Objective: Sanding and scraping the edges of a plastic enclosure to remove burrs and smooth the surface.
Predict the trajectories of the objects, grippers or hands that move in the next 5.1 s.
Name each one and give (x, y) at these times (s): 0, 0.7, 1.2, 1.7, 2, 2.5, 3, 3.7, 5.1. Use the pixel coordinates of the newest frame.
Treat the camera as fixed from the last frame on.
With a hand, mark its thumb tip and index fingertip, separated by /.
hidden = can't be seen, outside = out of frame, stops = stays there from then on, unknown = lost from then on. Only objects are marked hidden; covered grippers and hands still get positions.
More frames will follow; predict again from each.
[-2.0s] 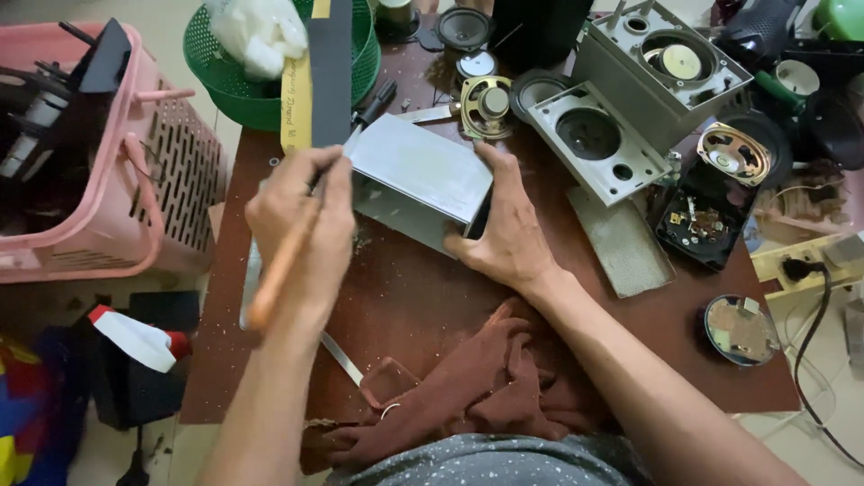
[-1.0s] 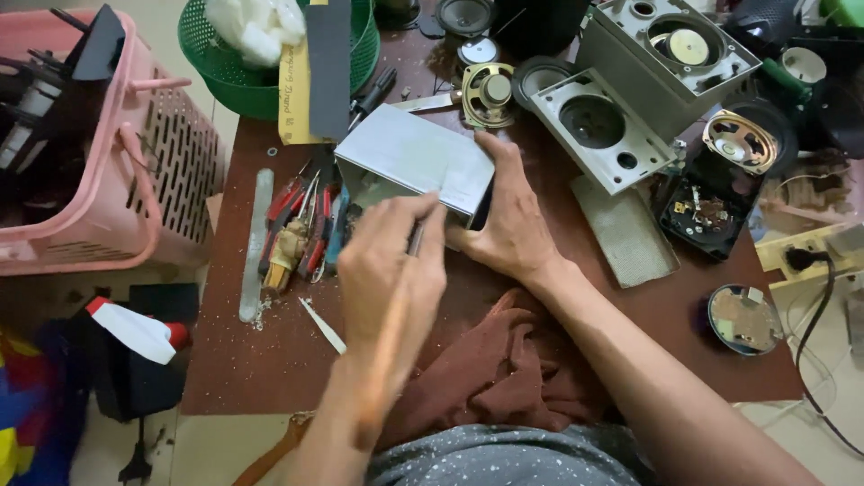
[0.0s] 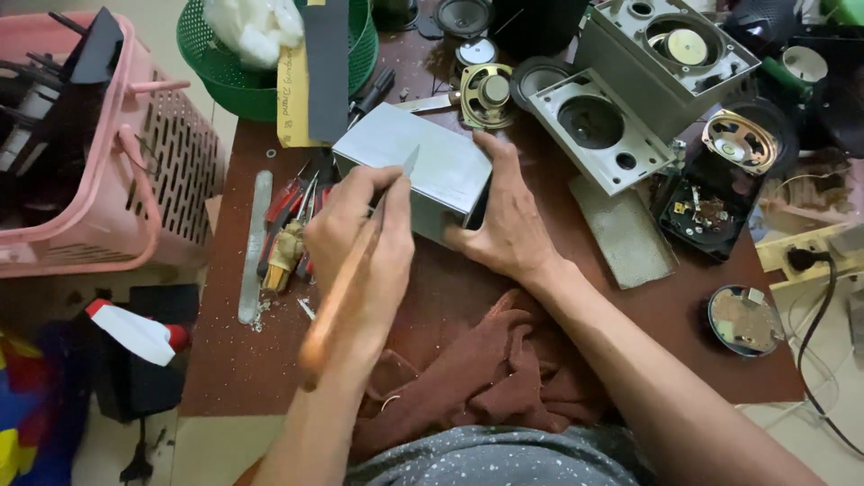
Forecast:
wooden-handled knife: (359, 251) (332, 253) (301, 228) (230, 274) (289, 285) (308, 300) (337, 297) (342, 309) (340, 304)
gray plastic speaker enclosure: (413, 171) (415, 172) (419, 172) (430, 185) (438, 184) (455, 202) (453, 192) (449, 182) (447, 180)
left hand: (414, 190)/(420, 184) (386, 175)/(385, 177) (345, 158)/(353, 155) (285, 182)/(293, 176) (333, 199)/(329, 190) (346, 207)/(358, 189) (376, 221)/(374, 210) (391, 228)/(390, 221) (390, 232)/(395, 223)
right hand: (447, 227)/(476, 125) (451, 222)/(476, 127) (457, 223)/(476, 130) (497, 184)/(513, 113) (507, 168)/(507, 162) (499, 205)/(542, 143) (404, 267)/(440, 249) (410, 240)/(436, 252) (409, 238)/(435, 253)

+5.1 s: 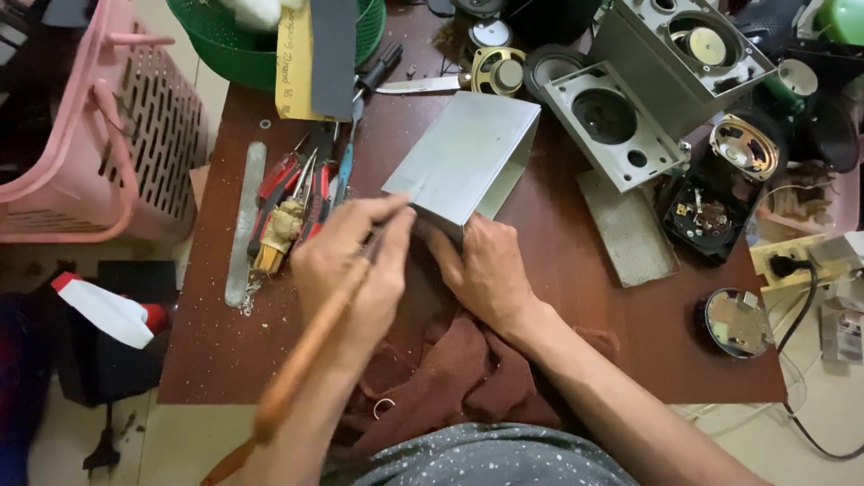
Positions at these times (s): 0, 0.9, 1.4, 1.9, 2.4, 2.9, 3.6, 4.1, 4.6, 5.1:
wooden-handled knife: (346, 290) (345, 276) (363, 281) (323, 248) (296, 284) (390, 285) (369, 291) (368, 294) (386, 250) (396, 228)
gray plastic speaker enclosure: (462, 166) (466, 165) (463, 165) (463, 164) (473, 155) (506, 162) (490, 163) (483, 156) (473, 155) (468, 155)
left hand: (403, 217)/(408, 207) (404, 201)/(414, 198) (423, 203)/(430, 202) (386, 179)/(389, 171) (354, 207)/(358, 198) (428, 234)/(401, 195) (413, 224)/(411, 210) (419, 224)/(405, 210) (411, 177)/(403, 150) (434, 158)/(429, 130)
right hand: (417, 225)/(443, 241) (422, 225)/(444, 239) (424, 230)/(447, 239) (420, 222)/(448, 237) (445, 195)/(450, 224) (629, 140)/(553, 159) (571, 172)/(561, 164) (479, 219)/(578, 137) (478, 208)/(539, 144) (457, 209)/(541, 127)

